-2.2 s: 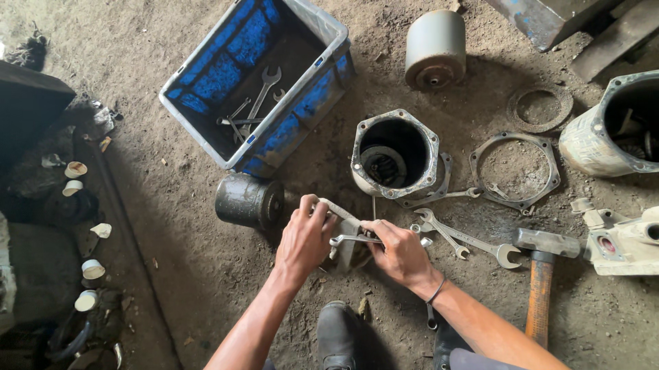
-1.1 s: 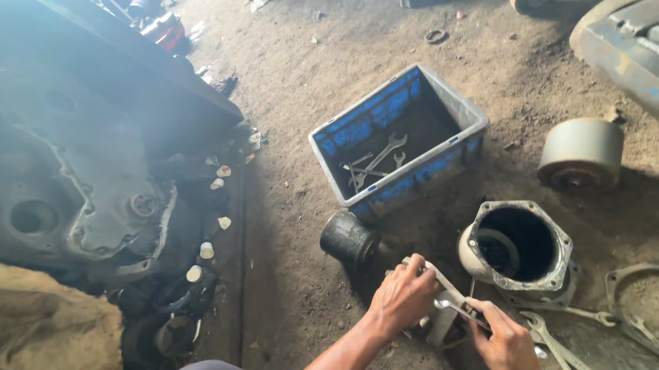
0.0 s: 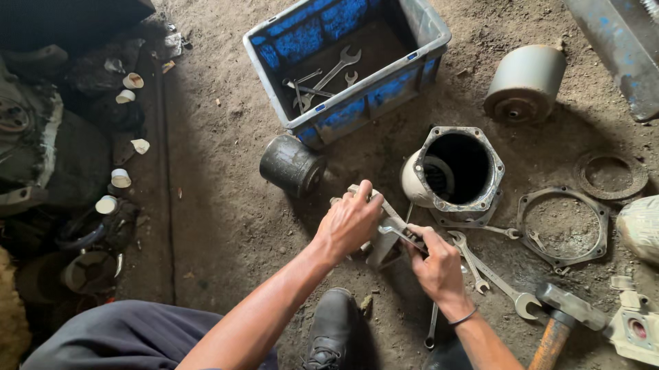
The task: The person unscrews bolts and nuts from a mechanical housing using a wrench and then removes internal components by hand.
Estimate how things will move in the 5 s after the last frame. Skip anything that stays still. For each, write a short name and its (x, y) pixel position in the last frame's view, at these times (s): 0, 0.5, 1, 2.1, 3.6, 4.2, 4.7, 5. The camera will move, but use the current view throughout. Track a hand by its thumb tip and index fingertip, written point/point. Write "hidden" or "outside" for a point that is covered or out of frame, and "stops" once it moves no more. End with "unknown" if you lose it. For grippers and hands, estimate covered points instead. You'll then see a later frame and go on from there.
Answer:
grey cast metal valve housing: (382, 228) (369, 231) (390, 243) (394, 227) (396, 228) (405, 238) stops
offset ring wrench: (414, 243) (440, 281) (443, 256) (445, 278) (422, 279) (438, 293) (469, 254) (428, 299)
left hand: (373, 214)/(372, 206) (363, 218)/(357, 187) (400, 237)/(382, 219) (394, 214)/(385, 196) (405, 234)/(398, 191) (431, 257)/(433, 212) (425, 253)/(435, 212) (427, 249)/(429, 210)
right hand: (406, 240)/(409, 225) (417, 278)/(427, 271) (428, 254)/(444, 242) (446, 280)/(444, 272) (419, 276)/(421, 281) (427, 285)/(430, 286) (435, 264)/(447, 265) (417, 287)/(415, 293)

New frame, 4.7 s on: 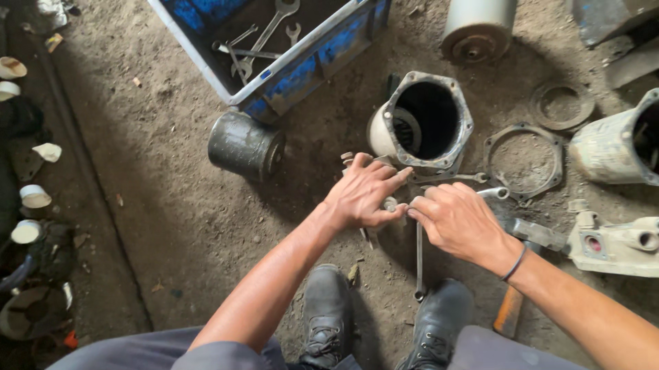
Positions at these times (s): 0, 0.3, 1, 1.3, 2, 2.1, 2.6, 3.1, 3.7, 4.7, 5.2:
grey cast metal valve housing: (381, 200) (377, 196) (382, 194) (382, 195) (381, 194) (383, 191) (379, 191) stops
offset ring wrench: (448, 200) (411, 249) (404, 261) (449, 188) (438, 231) (452, 183) (393, 261) (409, 247) (438, 230) (393, 259) (405, 247)
left hand: (406, 209)/(408, 165) (408, 204)/(401, 163) (413, 204)/(402, 161) (415, 208)/(405, 160) (415, 206)/(404, 156) (415, 206)/(403, 156) (414, 204)/(403, 153) (411, 207)/(401, 155) (414, 205)/(400, 157) (408, 201)/(395, 152) (406, 202)/(395, 153)
right hand: (417, 218)/(428, 215) (400, 241)/(398, 247) (396, 243)/(391, 251) (430, 210)/(424, 202) (419, 234)/(411, 231) (432, 207)/(424, 200) (390, 240)/(382, 237) (400, 235)/(398, 242) (413, 215)/(416, 214) (385, 230)/(380, 237) (395, 230)/(394, 232)

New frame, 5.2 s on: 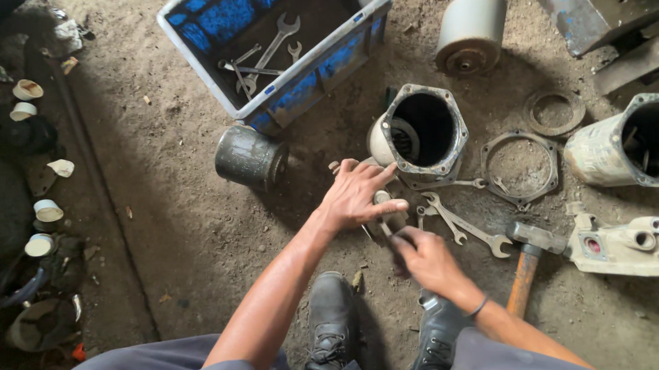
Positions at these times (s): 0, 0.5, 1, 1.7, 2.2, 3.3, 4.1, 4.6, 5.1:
offset ring wrench: (405, 255) (432, 240) (391, 268) (431, 248) (399, 270) (459, 257) stops
right hand: (395, 239)/(394, 241) (412, 226)/(414, 228) (396, 229)/(387, 238) (411, 229)/(412, 232) (399, 232)/(391, 237) (394, 217)/(396, 205) (396, 217)/(394, 206) (401, 217)/(395, 203) (392, 216)/(398, 206)

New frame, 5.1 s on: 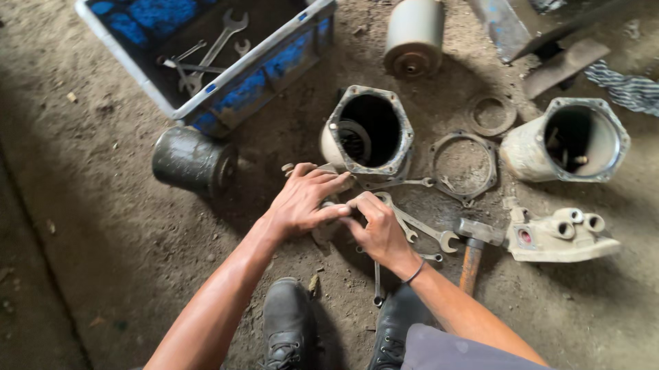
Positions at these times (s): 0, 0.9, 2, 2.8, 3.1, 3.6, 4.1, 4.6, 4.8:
left hand: (348, 214)/(346, 173) (350, 214)/(346, 173) (351, 217)/(347, 175) (351, 220)/(347, 175) (352, 220)/(348, 175) (352, 218)/(348, 174) (352, 217)/(347, 174) (351, 206)/(346, 169) (354, 193)/(334, 159)
right hand: (344, 219)/(349, 209) (349, 220)/(343, 209) (347, 228)/(350, 207) (348, 223)/(348, 213) (345, 222)/(349, 211) (347, 226)/(347, 209) (346, 221)/(347, 211) (358, 213)/(359, 206) (336, 224)/(344, 219)

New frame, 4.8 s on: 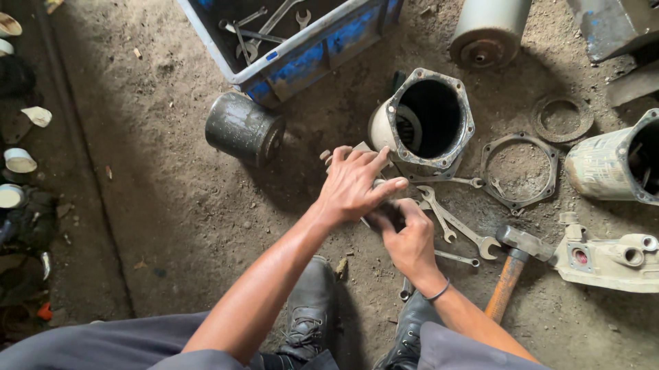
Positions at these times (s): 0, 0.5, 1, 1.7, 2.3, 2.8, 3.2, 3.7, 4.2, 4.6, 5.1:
grey cast metal valve housing: (369, 185) (362, 174) (356, 168) (351, 170) (354, 165) (354, 170) stops
left hand: (402, 186)/(385, 147) (414, 183)/(369, 137) (414, 191)/(368, 147) (416, 194)/(370, 149) (413, 186)/(368, 145) (416, 187)/(368, 144) stops
right hand: (377, 214)/(387, 210) (401, 210)/(398, 194) (399, 192)/(397, 171) unknown

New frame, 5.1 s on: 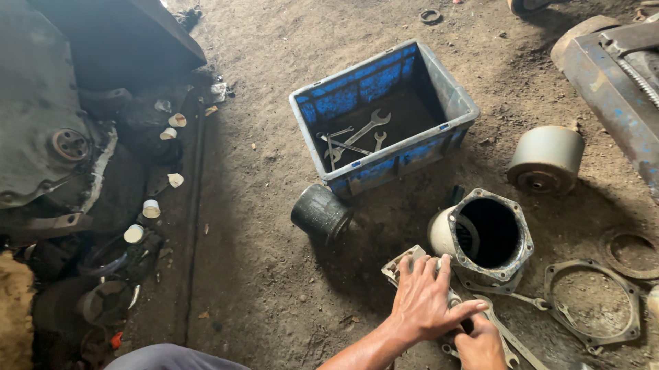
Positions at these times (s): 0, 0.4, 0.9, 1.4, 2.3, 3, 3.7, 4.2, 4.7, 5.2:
grey cast metal valve housing: (421, 282) (421, 283) (421, 284) (423, 285) (425, 285) (429, 289) (433, 292) (430, 292) (440, 299) (453, 321)
left hand: (483, 308)/(439, 256) (482, 307)/(439, 256) (483, 310)/(441, 258) (484, 310)/(441, 257) (486, 310)/(444, 257) (491, 319)/(453, 262) (490, 323)/(455, 265) (490, 323)/(454, 267) (468, 346)/(462, 282) outside/(457, 280)
right hand: (458, 332)/(452, 319) (456, 333)/(451, 313) (458, 335)/(456, 318) (458, 333)/(457, 324) (458, 337)/(451, 322) (461, 350)/(452, 330) (457, 346)/(453, 332) (459, 344)/(455, 332) (489, 336)/(484, 331) (464, 339)/(465, 329)

